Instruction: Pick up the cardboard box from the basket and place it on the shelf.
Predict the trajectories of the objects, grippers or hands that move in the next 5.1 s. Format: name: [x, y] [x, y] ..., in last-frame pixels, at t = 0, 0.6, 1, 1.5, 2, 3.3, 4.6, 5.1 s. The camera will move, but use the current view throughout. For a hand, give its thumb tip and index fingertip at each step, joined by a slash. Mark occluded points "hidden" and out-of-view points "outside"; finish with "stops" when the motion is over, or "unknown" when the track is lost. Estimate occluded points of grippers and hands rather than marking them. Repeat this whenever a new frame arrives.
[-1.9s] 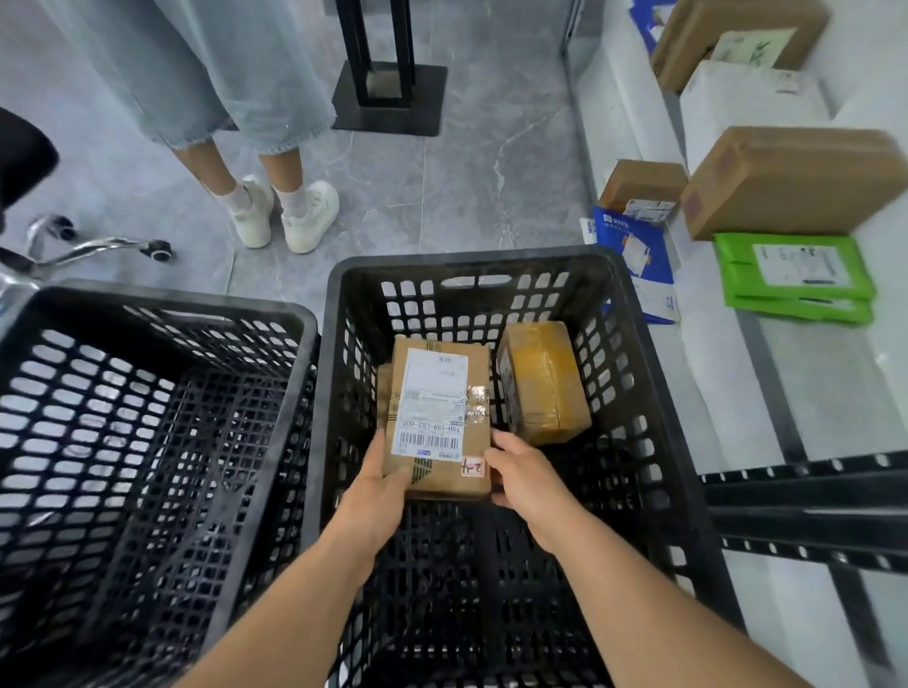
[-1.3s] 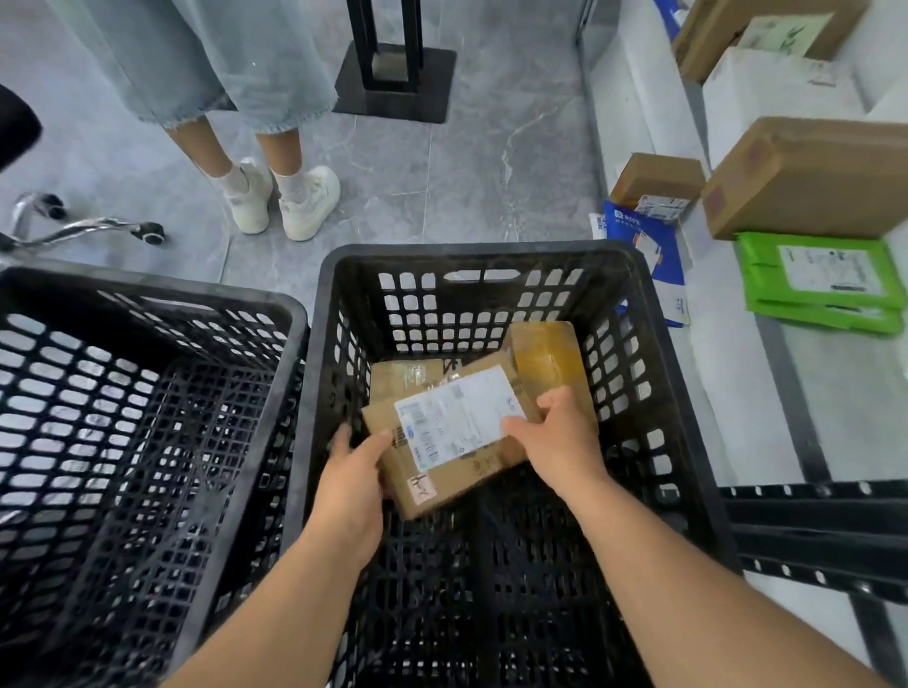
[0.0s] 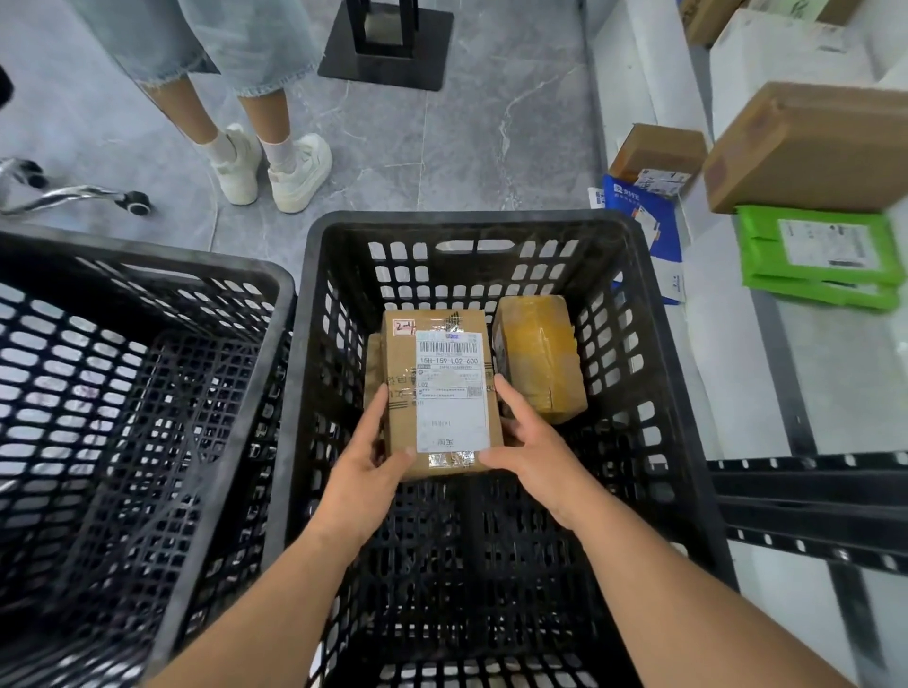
cardboard box with black print and 2-4 sticker: [441, 392] [461, 321] hidden hidden hidden hidden hidden hidden
left hand: [412, 447]/[388, 378] [387, 478]/[348, 289] unknown
right hand: [476, 459]/[492, 372] [545, 487]/[582, 289] unknown

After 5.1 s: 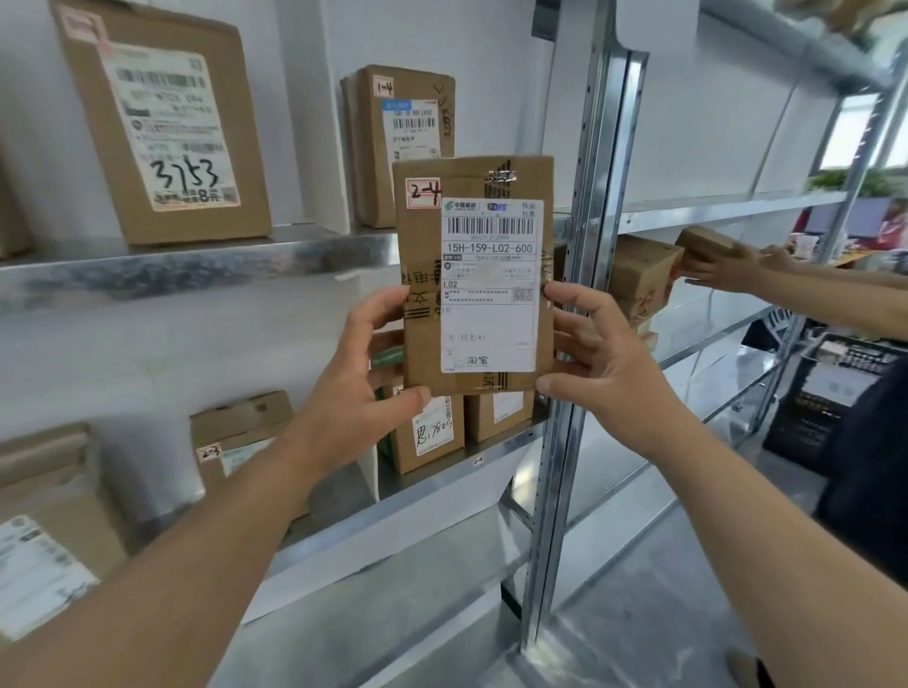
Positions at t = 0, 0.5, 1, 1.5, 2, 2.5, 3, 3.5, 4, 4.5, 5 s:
cardboard box with black print and 2-4 sticker: [475, 275] [519, 271] [605, 216] [660, 176] [633, 153] [544, 147] [518, 151] [531, 153] [531, 153] hidden hidden
left hand: [432, 390]/[415, 291] [474, 366]/[468, 284] [557, 309]/[566, 224] [615, 272]/[610, 196] [578, 244]/[593, 165] [515, 219]/[508, 149] [486, 212]/[484, 151] [523, 244]/[512, 212] [454, 461]/[423, 440] outside unknown
right hand: [534, 385]/[547, 292] [559, 360]/[568, 284] [617, 300]/[634, 228] [659, 264]/[679, 198] [634, 236]/[659, 172] [565, 203]/[568, 157] [545, 201]/[539, 161] [547, 244]/[543, 230] [484, 456]/[481, 432] outside unknown

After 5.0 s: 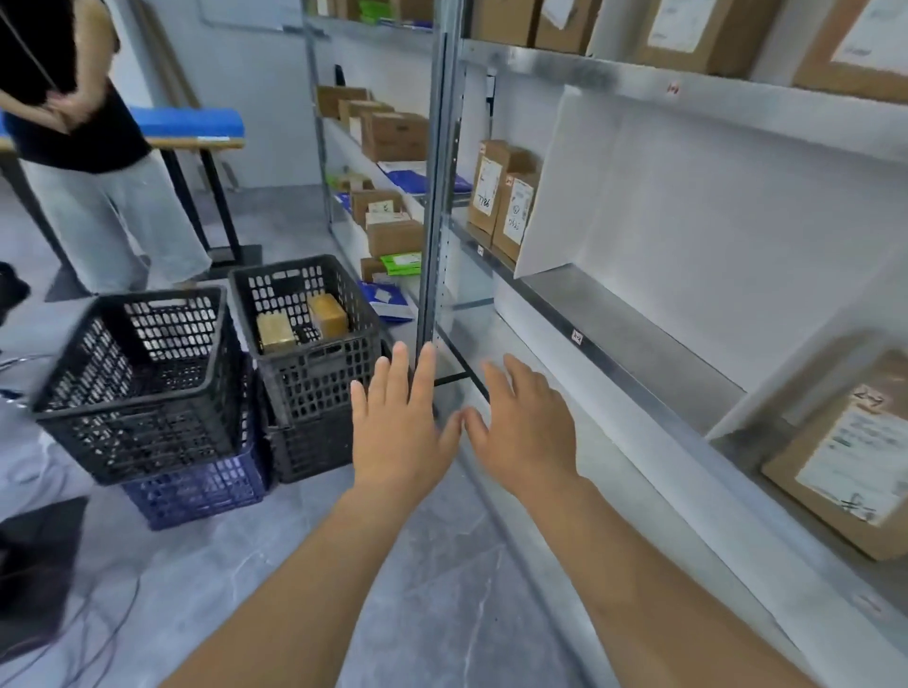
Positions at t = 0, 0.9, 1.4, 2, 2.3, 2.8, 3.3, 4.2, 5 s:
cardboard box with clear tape and two 2-2 stickers: [275, 331] [275, 331] [275, 331] [275, 331] [275, 331] [273, 329] [294, 337] [301, 352] [305, 350]
left hand: [458, 402]/[420, 336] [372, 290]/[338, 261] [298, 258]/[272, 240] [277, 275]/[262, 265] [276, 296]/[264, 288] [270, 332]/[253, 333] [295, 330]/[287, 341] [271, 338]/[275, 349] [272, 342]/[268, 357]
right hand: [467, 424]/[487, 378] [395, 283]/[396, 260] [325, 256]/[329, 241] [312, 269]/[314, 267] [310, 291]/[312, 289] [290, 333]/[296, 330] [308, 333]/[305, 335] [317, 337]/[326, 348] [325, 334]/[335, 338]

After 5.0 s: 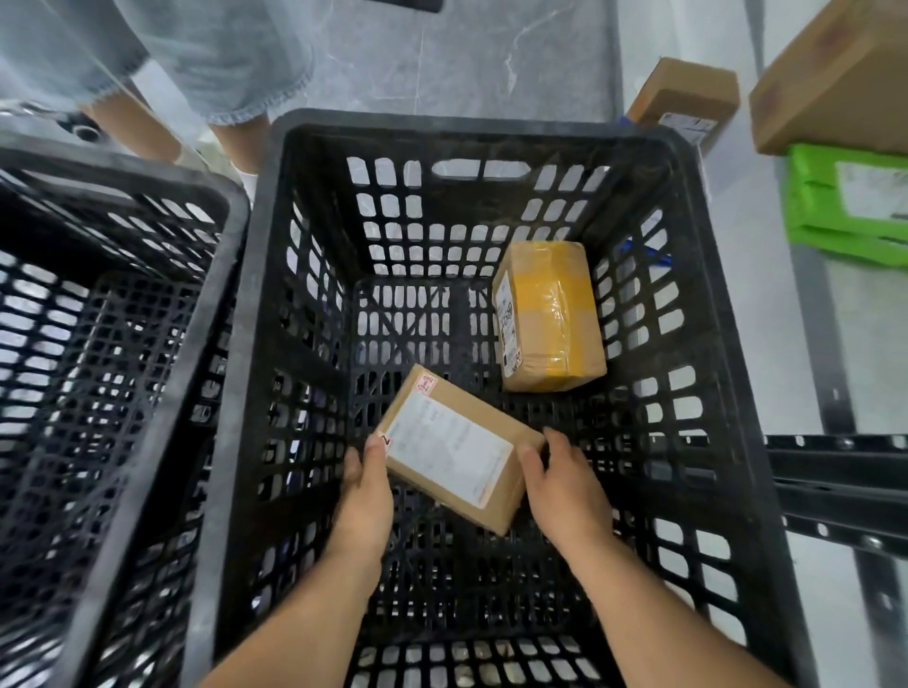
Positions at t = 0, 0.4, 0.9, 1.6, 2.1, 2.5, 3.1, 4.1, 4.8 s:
left hand: [371, 432]/[355, 433] [408, 458]/[369, 431] [422, 522]/[392, 424] unknown
right hand: [528, 436]/[547, 426] [491, 468]/[503, 444] [488, 506]/[497, 426] unknown

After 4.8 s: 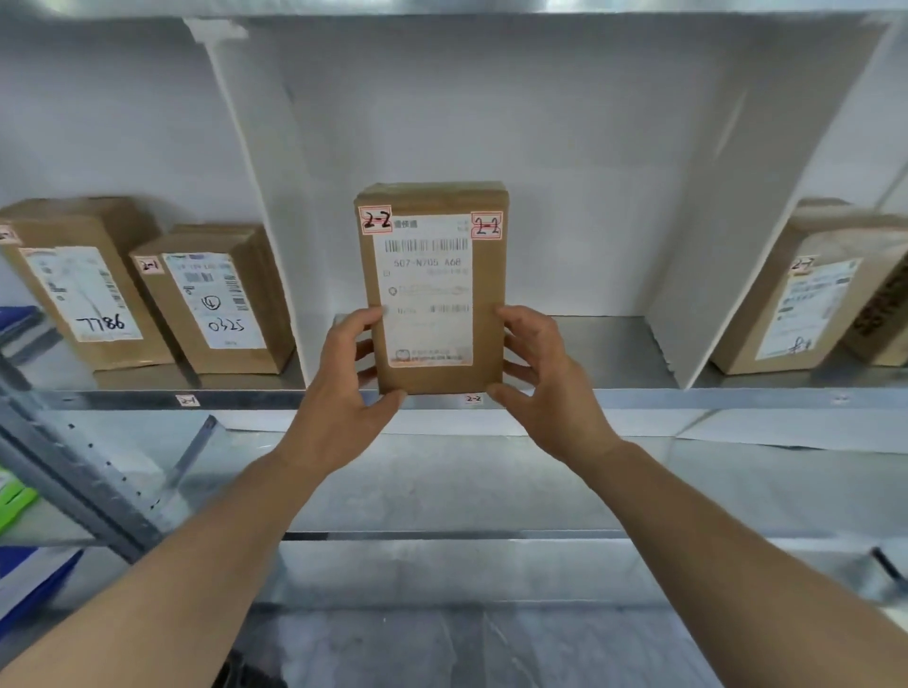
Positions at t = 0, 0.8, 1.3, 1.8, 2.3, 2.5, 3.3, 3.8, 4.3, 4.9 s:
cardboard box with clear tape and two 2-2 stickers: [436, 289] [410, 304] [408, 296] [410, 296] [410, 296] [410, 296] hidden hidden hidden hidden
left hand: [413, 392]/[394, 316] [381, 364]/[369, 313] [380, 360]/[366, 303] [383, 402]/[376, 373] [225, 650]/[201, 640] outside/[29, 665] outside outside outside outside
right hand: [480, 385]/[494, 312] [453, 371]/[457, 320] [451, 362]/[457, 317] [446, 407]/[436, 389] [298, 606]/[287, 576] [144, 657]/[133, 602] outside outside outside outside

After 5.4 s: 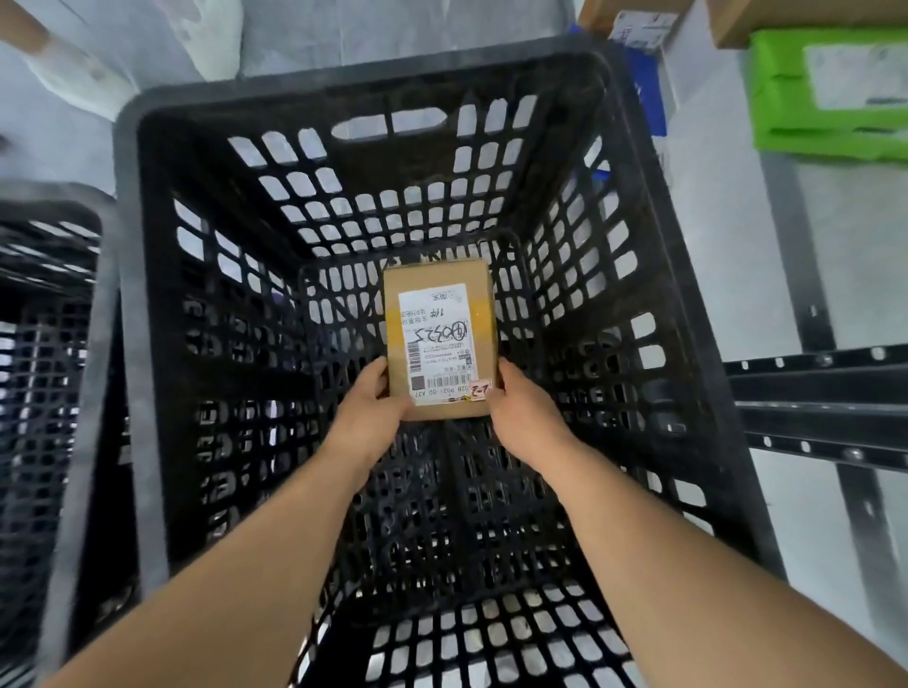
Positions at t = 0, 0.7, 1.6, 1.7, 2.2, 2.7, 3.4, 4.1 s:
cardboard box with yellow tape: [441, 339] [436, 339] [439, 343] [440, 343] [436, 345] [411, 254] hidden hidden
left hand: [418, 391]/[396, 351] [334, 331]/[332, 340] [415, 402]/[377, 350] [418, 421]/[383, 345] [410, 430]/[364, 327] unknown
right hand: [494, 383]/[484, 360] [492, 293]/[514, 264] [462, 397]/[486, 336] [464, 406]/[488, 333] [466, 421]/[489, 325] unknown

